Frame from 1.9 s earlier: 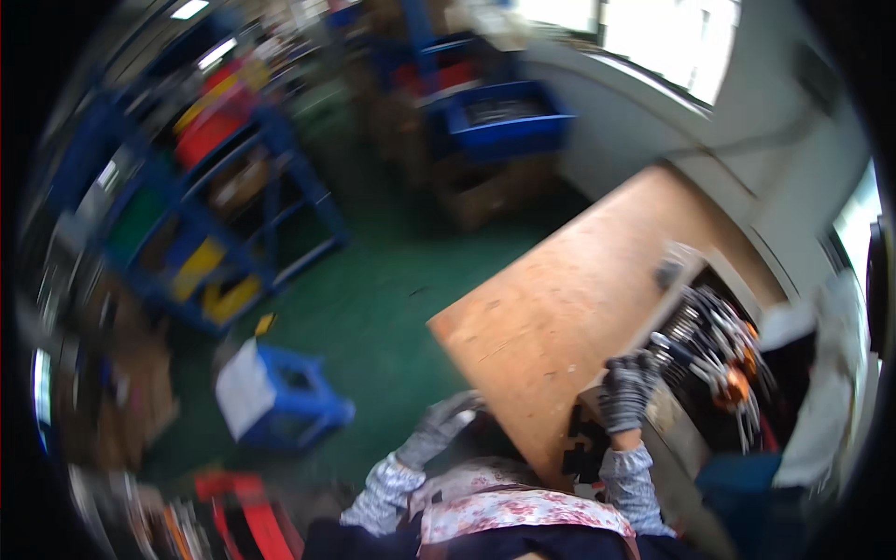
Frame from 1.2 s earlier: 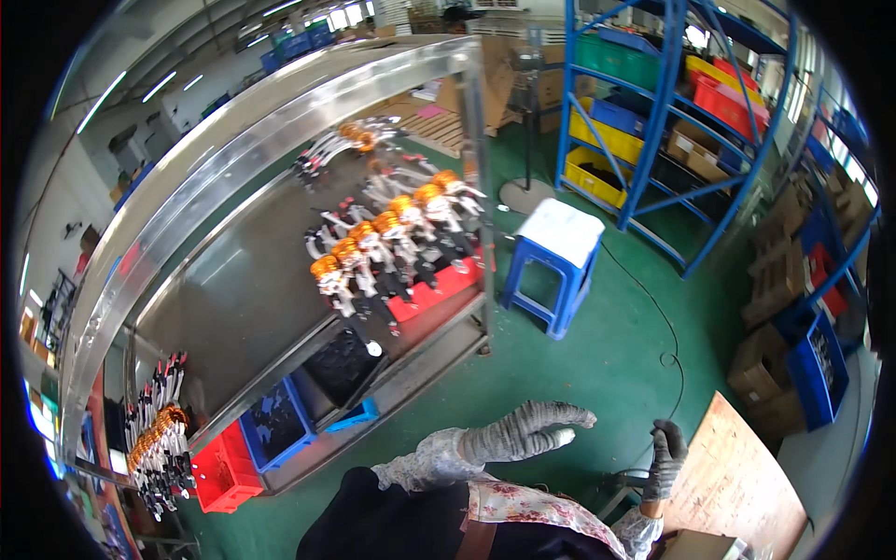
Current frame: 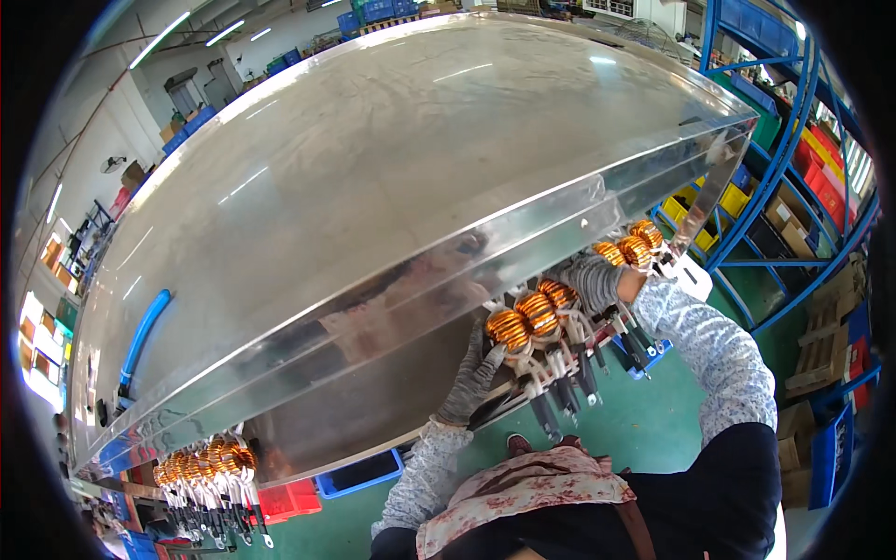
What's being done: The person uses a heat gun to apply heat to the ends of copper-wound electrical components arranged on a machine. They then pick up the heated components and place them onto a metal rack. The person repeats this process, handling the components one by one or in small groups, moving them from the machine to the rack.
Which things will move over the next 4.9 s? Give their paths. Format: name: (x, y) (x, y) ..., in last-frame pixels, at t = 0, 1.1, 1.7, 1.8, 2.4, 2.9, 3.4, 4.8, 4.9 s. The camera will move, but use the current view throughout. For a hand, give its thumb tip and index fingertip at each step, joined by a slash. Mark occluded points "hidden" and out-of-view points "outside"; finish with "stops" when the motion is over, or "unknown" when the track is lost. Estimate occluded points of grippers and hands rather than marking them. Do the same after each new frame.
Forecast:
bunch of three copper coils with white leads: (533, 314) (444, 385) (642, 474) (682, 488) (763, 558) hidden hidden hidden hidden
left hand: (498, 350)/(484, 318) (429, 409)/(402, 364) (616, 471)/(632, 416) (655, 479)/(680, 430) (759, 548)/(785, 530) unknown
right hand: (576, 311)/(538, 266) (445, 335)/(446, 324) (674, 455)/(670, 446) (708, 476)/(704, 467) outside unknown

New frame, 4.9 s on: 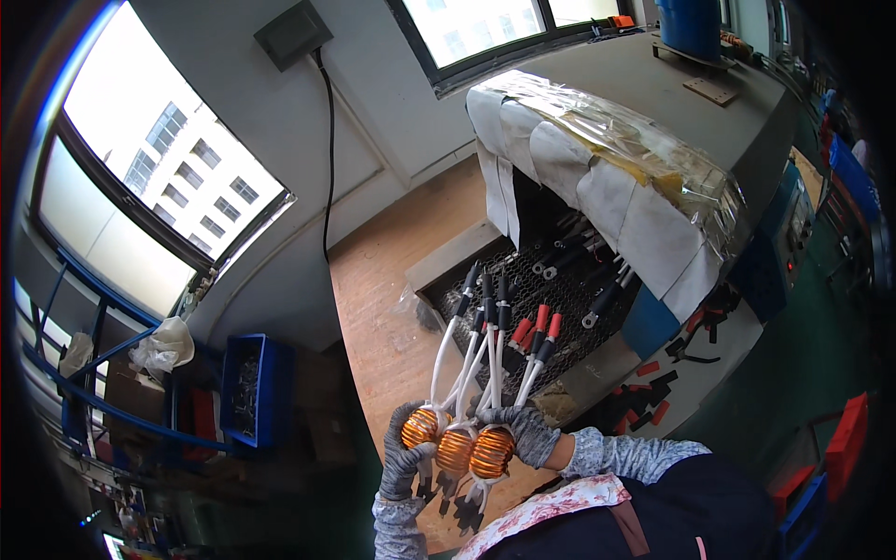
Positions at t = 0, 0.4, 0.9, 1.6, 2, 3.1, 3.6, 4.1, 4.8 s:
bunch of three copper coils with white leads: (454, 448) (456, 386) (474, 359) (472, 341) (477, 330) (483, 324) hidden hidden hidden
left hand: (438, 447)/(422, 406) (432, 364)/(439, 331) (445, 320)/(459, 305) (459, 307)/(463, 291) (411, 327)/(408, 301) (461, 416)/(429, 402) (718, 419)/(707, 375) (842, 415)/(849, 369) (866, 333)/(861, 305)
right hand: (483, 412)/(477, 411) (501, 366)/(491, 368) (516, 344)/(505, 343) (523, 324)/(513, 325) (537, 318)/(529, 320) (626, 423)/(613, 412) (785, 428)/(778, 415) unknown

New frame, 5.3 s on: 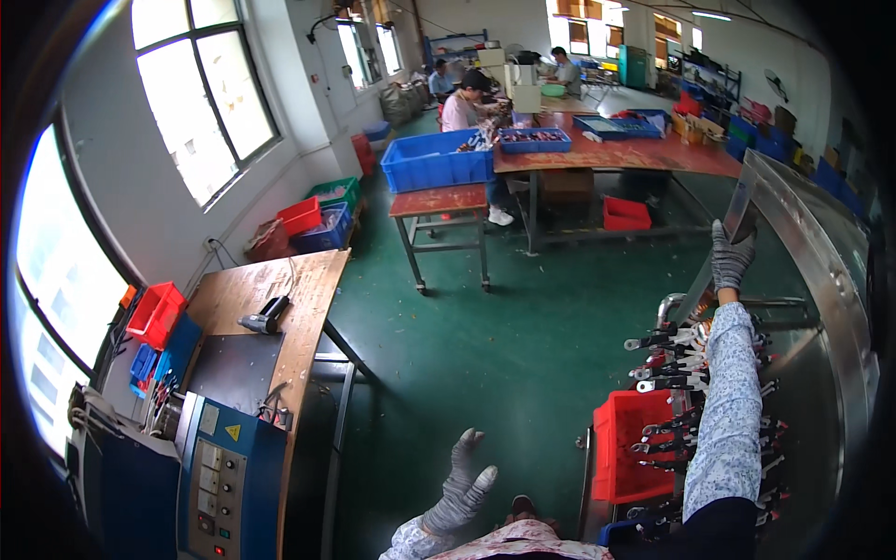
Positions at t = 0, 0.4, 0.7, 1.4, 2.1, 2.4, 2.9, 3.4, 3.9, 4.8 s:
bunch of three copper coils with white leads: hidden hidden hidden (136, 420) (147, 426) (147, 415) (155, 420) (156, 414) (149, 406) (160, 385)
steel shelf cart: (770, 406) (769, 352) (766, 336) hidden hidden hidden hidden hidden hidden hidden
left hand: (494, 474)/(470, 433) (466, 469)/(442, 439) (438, 453)/(428, 431) (294, 426)/(293, 416) (163, 428)/(168, 427) (161, 407)/(164, 402) (201, 462)/(192, 459) (179, 460)/(181, 459) (169, 452)/(177, 447) (165, 424)/(173, 414)
right hand: (715, 220)/(740, 217) (723, 221)/(737, 219) (666, 217)/(669, 218) (326, 422)/(321, 419) (222, 391)/(220, 396) (195, 397)/(196, 400) (184, 402)/(183, 403) (174, 371)/(169, 378) (167, 372)/(164, 376) (189, 347)/(185, 344)

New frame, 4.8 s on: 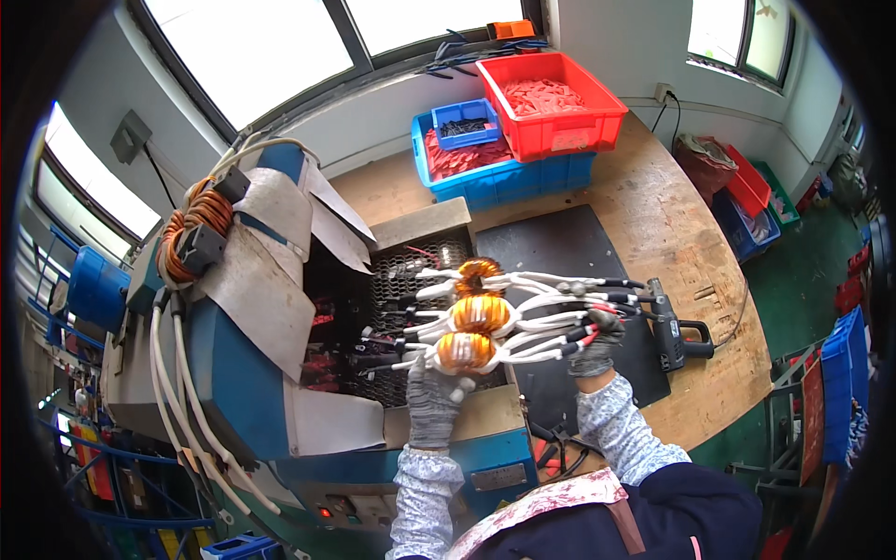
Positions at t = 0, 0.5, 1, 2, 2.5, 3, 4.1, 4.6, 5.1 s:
bunch of three copper coils with white leads: (479, 315) (601, 325) (577, 365) (600, 366) stops
black heat gun: (668, 333) (668, 333) (668, 333) (733, 386) (735, 402) (729, 399) (723, 400) (721, 394) (728, 392)
left hand: (418, 351)/(449, 343) (543, 316)/(560, 326) (525, 364)/(526, 371) (549, 397)/(546, 387) (543, 393)/(535, 368) (452, 389)/(456, 365) (451, 397)/(459, 371) (449, 405)/(459, 381) (349, 517)/(342, 516)
right hand: (594, 310)/(590, 284) (661, 359)/(659, 343) (682, 376)/(682, 368) (742, 413)/(741, 399) (737, 429)/(736, 416) (733, 427)/(732, 412) (732, 426)/(731, 411) (731, 420)/(730, 405) (739, 417)/(738, 403)

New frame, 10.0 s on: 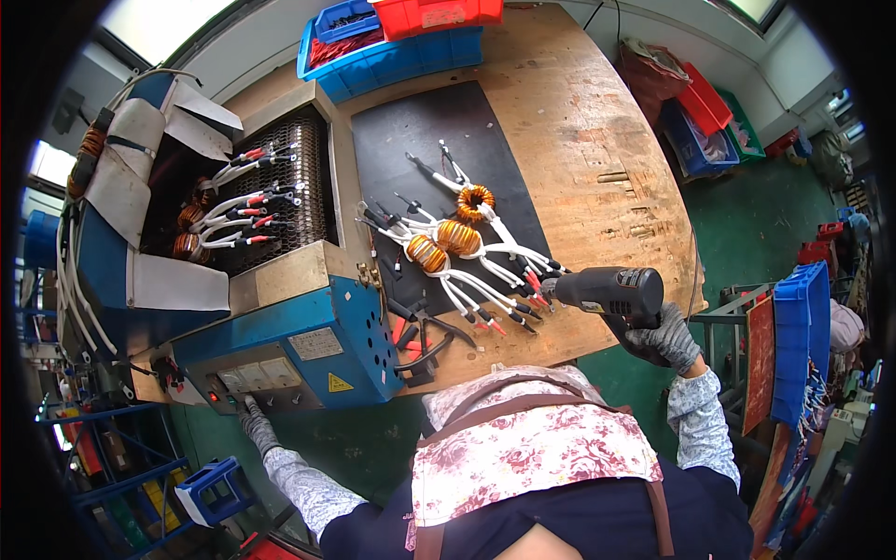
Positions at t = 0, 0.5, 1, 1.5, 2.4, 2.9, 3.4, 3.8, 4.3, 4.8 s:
black heat gun: (609, 291) (605, 280) (599, 309) (597, 311) (599, 323) (593, 330) (616, 311) (613, 309) (614, 298) (624, 301)
right hand: (630, 339)/(632, 315) (625, 332)/(627, 308) (623, 350)/(624, 329) (621, 352)/(621, 331) (624, 363)/(622, 341) (620, 367)/(617, 343) (636, 353)/(637, 330) (634, 352)/(636, 328) (633, 345)/(634, 320) (645, 344)/(645, 319)

